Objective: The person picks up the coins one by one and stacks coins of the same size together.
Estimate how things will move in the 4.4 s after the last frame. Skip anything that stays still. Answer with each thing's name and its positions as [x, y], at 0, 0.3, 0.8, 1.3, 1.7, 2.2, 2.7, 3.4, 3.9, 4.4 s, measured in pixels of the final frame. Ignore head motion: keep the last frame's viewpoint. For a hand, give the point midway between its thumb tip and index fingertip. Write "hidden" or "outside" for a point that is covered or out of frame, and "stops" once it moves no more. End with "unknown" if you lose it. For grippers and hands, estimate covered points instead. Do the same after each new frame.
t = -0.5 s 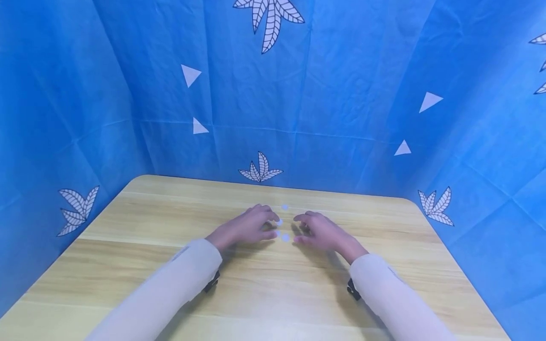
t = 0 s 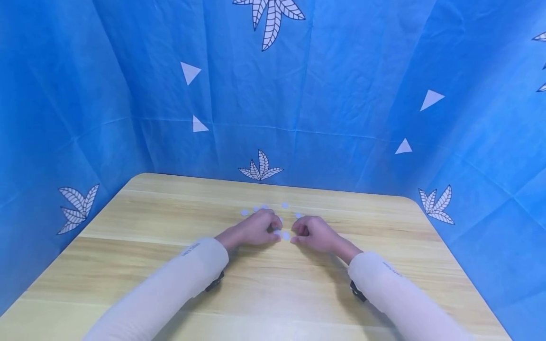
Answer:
large silver coin: [287, 237] [286, 237] [285, 238] [277, 244] [268, 248] [257, 250] [246, 251] stops
left hand: [277, 236] [281, 238] [281, 239] [272, 244] [261, 249] [250, 252] [237, 251] stops
right hand: [288, 236] [285, 238] [284, 239] [276, 245] [267, 250] [257, 252] [246, 252] stops

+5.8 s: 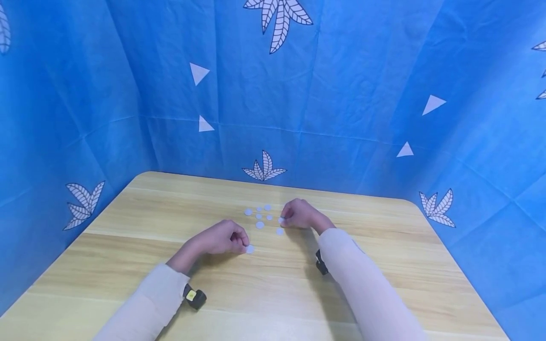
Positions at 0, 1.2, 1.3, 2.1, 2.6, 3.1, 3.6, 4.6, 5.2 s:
large silver coin: [282, 220] [283, 219] [283, 219] [285, 224] [283, 230] [276, 240] [266, 249] [252, 247] [250, 247]
right hand: [279, 222] [281, 219] [282, 219] [283, 223] [280, 229] [273, 239] [264, 247] [251, 246] [250, 246]

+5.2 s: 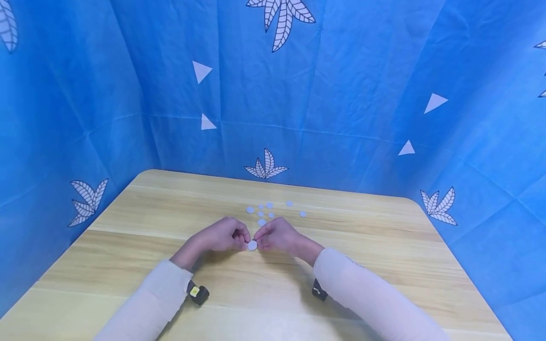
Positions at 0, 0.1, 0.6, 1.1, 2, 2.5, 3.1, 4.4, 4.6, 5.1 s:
right hand: [253, 243] [253, 243] [253, 243] [253, 243] [261, 233] [266, 221] [258, 220] [258, 223] [258, 220] [255, 227]

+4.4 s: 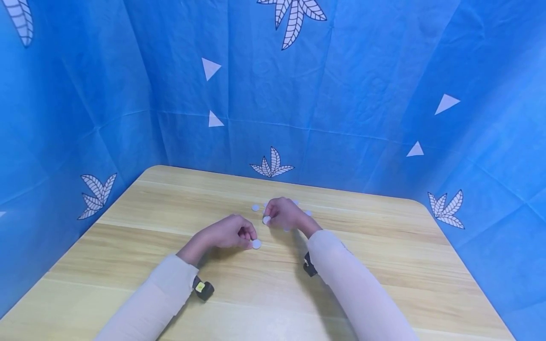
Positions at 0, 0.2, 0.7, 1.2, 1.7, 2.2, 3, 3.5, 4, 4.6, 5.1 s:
large silver coin: [266, 220] [266, 218] [263, 228] [260, 239] [259, 243] stops
left hand: [249, 245] [249, 246] [249, 245] [249, 245] [248, 245] [249, 244] [248, 245] [249, 245] [249, 245] [250, 245] [246, 224]
right hand: [264, 221] [263, 218] [261, 225] [259, 237] [259, 241] [257, 243] [258, 242] [256, 244] stops

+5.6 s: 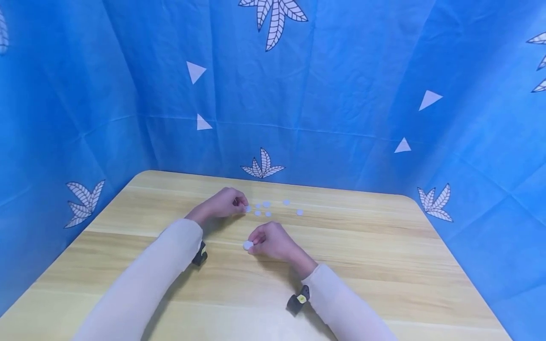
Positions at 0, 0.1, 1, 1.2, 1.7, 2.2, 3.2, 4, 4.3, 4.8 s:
large silver coin: [248, 208] [248, 208] [248, 209] [246, 208] [246, 210] [244, 218] [240, 236] [246, 243] stops
left hand: [242, 210] [242, 210] [243, 209] [241, 208] [240, 210] [238, 216] [233, 236] [239, 242] [240, 244] [238, 249]

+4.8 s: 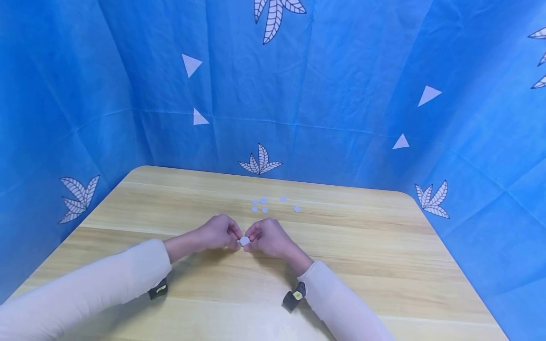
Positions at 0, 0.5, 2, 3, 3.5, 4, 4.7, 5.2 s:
left hand: [235, 245] [235, 246] [245, 212] [261, 198] [262, 200] [261, 201] [260, 200] [260, 195]

